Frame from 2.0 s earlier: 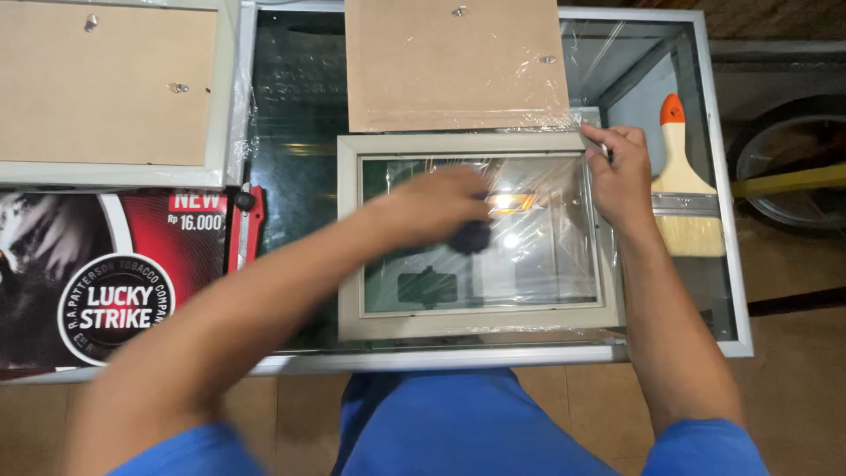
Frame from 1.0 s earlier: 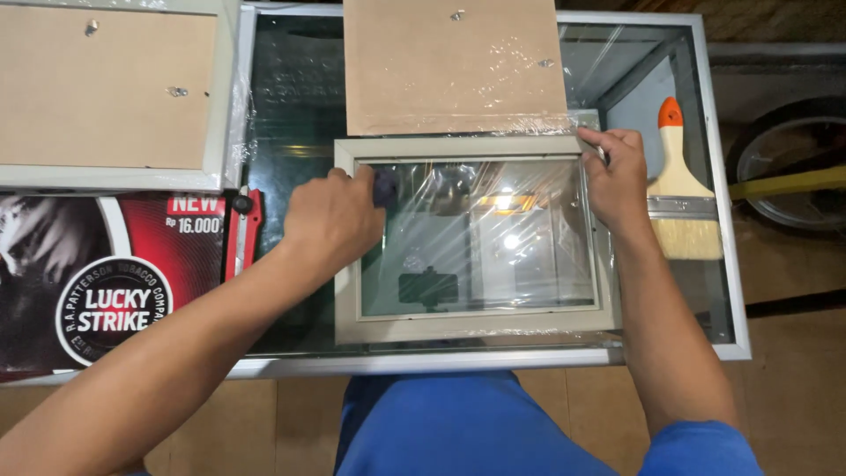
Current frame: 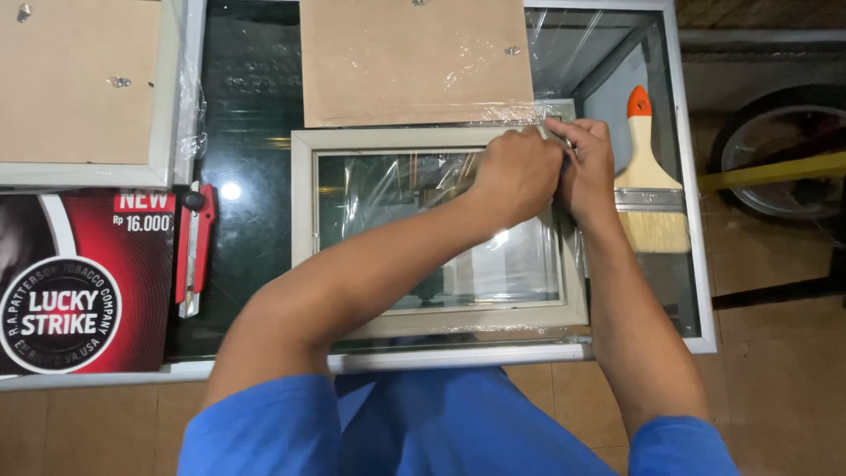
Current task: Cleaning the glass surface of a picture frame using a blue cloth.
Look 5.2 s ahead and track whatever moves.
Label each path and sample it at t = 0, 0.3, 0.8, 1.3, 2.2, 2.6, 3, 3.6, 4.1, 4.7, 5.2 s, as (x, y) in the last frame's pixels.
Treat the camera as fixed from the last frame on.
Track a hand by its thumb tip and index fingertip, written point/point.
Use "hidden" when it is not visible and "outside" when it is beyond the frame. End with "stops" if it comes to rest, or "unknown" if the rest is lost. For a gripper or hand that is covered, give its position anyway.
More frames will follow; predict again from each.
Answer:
dark blue cloth: (546, 175) (552, 185) (526, 260) (488, 211) (380, 179) (479, 186) (340, 206) (410, 214) (499, 231) (332, 233) (457, 190)
left hand: (539, 162)/(536, 159) (526, 187)/(523, 176) (512, 285)/(512, 260) (416, 188)/(424, 203) (311, 136)/(304, 140) stops
right hand: (558, 147)/(543, 120) (555, 151)/(542, 124) (561, 151)/(551, 123) (492, 211)/(490, 165) (385, 206)/(379, 178) (477, 206)/(487, 166) (342, 235)/(337, 208) (404, 245)/(401, 209) (495, 258)/(493, 231) (332, 265)/(324, 230) (456, 213)/(457, 185)

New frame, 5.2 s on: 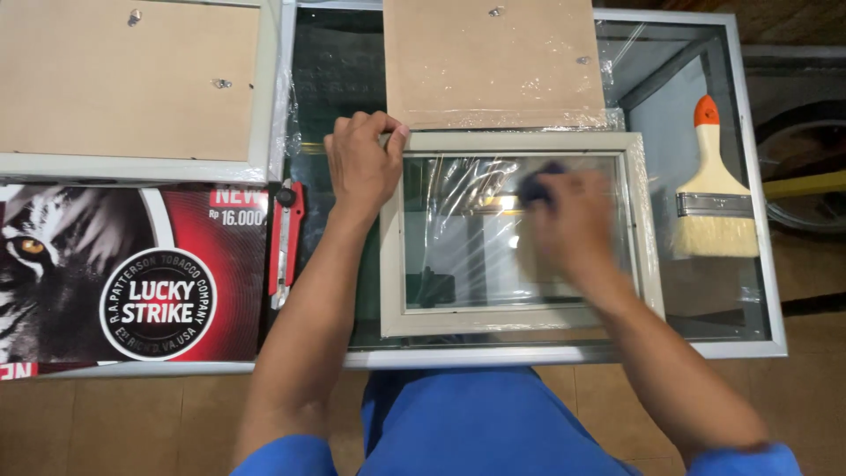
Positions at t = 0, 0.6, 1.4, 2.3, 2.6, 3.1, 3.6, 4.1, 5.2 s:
dark blue cloth: (539, 185) (428, 260) (416, 259) (503, 218) (565, 196) (424, 199) (416, 222) (424, 169) (609, 170)
right hand: (536, 207)/(539, 180) (447, 289)/(429, 276) (435, 288)/(415, 272) (510, 242)/(503, 217) (561, 216)/(566, 193) (432, 221)/(423, 209) (431, 237)/(419, 213) (434, 188)/(428, 169) (620, 182)/(609, 167)

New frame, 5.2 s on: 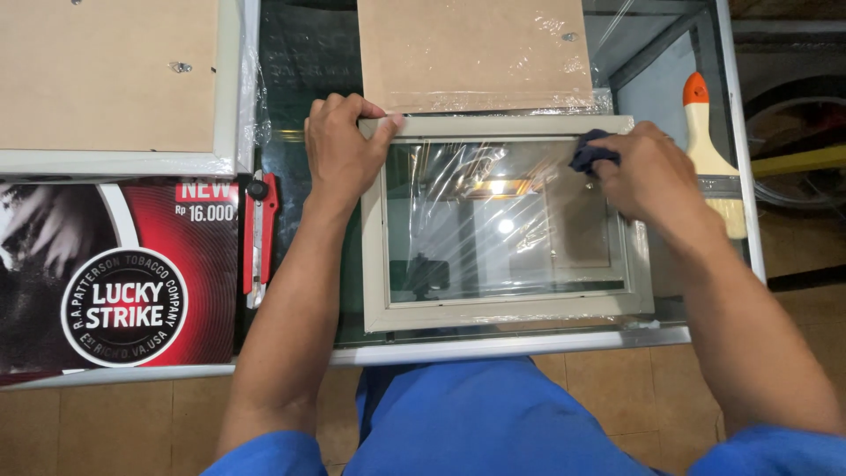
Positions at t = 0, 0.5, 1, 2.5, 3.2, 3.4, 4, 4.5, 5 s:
dark blue cloth: (592, 153) (602, 201) (586, 267) (425, 263) (393, 255) (512, 252) (395, 261) (566, 201) (501, 199)
left hand: (395, 120)/(378, 123) (411, 130)/(376, 123) stops
right hand: (604, 166)/(593, 150) (619, 216)/(608, 194) (608, 284)/(589, 267) (448, 289)/(423, 266) (412, 275)/(390, 254) (531, 277)/(516, 255) (408, 271)/(388, 260) (569, 224)/(571, 203) (503, 224)/(499, 200)

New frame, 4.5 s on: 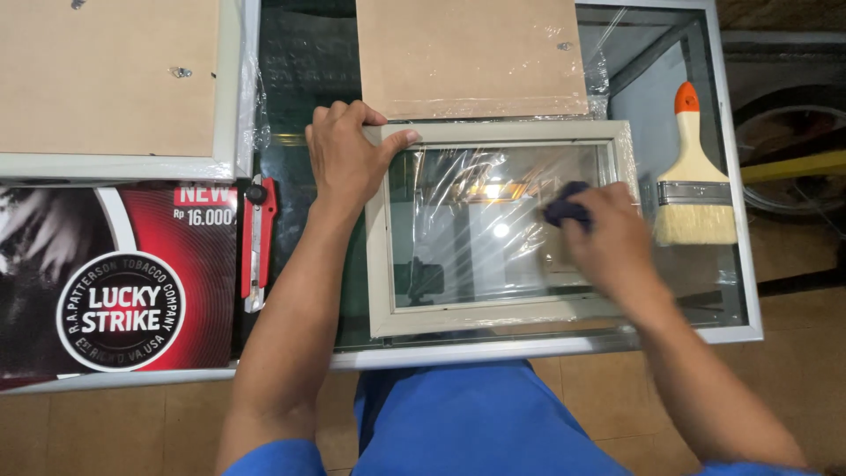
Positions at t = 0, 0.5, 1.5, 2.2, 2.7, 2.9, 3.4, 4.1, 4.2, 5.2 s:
dark blue cloth: (567, 206) (503, 204) (564, 178) (583, 190) (397, 162) (412, 250) (396, 161) (561, 174) (510, 181) (439, 221)
left hand: (414, 140)/(381, 130) (414, 139)/(381, 129) (414, 140)/(380, 131) (413, 142)/(379, 131) (390, 118)/(378, 126) (389, 119)/(377, 127) (381, 113)/(375, 127) (405, 134)/(380, 130) stops
right hand: (570, 229)/(571, 208) (505, 229)/(501, 205) (558, 194)/(567, 180) (580, 208)/(589, 190) (405, 184)/(399, 166) (426, 269)/(415, 256) (410, 181)/(404, 167) (571, 196)/(561, 176) (519, 203)/(507, 182) (449, 241)/(441, 231)

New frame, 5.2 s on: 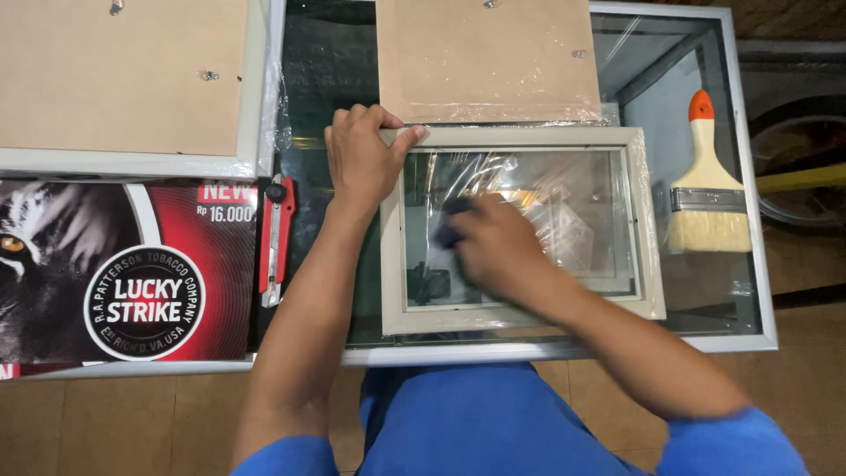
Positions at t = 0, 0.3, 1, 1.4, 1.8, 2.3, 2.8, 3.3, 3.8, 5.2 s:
dark blue cloth: (452, 223) (458, 238) (419, 258) (600, 261) (443, 265) (454, 244) (566, 193) (563, 191) (540, 189) (414, 176)
right hand: (462, 243)/(453, 233) (471, 260)/(455, 238) (442, 285)/(422, 262) (610, 287)/(597, 248) (465, 287)/(441, 255) (469, 271)/(456, 238) (568, 215)/(564, 181) (563, 212)/(561, 179) (542, 214)/(541, 179) (421, 201)/(418, 174)

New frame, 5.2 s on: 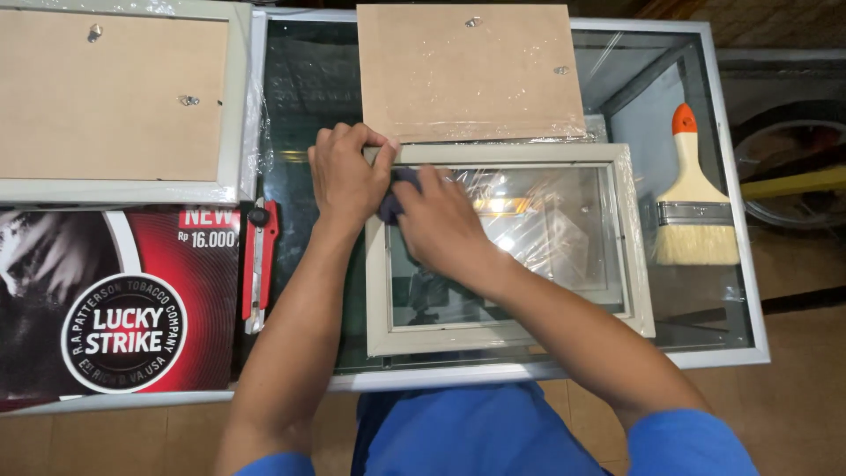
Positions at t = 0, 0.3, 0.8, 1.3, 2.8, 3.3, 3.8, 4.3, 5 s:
dark blue cloth: (398, 193) (399, 241) (576, 225) (488, 193) (571, 279) (520, 229) (397, 212) (538, 187) (571, 187)
right hand: (406, 218)/(402, 191) (417, 263)/(406, 246) (573, 245)/(580, 219) (501, 212)/(491, 187) (591, 302)/(570, 281) (529, 250)/(526, 230) (398, 231)/(396, 200) (534, 205)/(543, 188) (566, 203)/(578, 191)

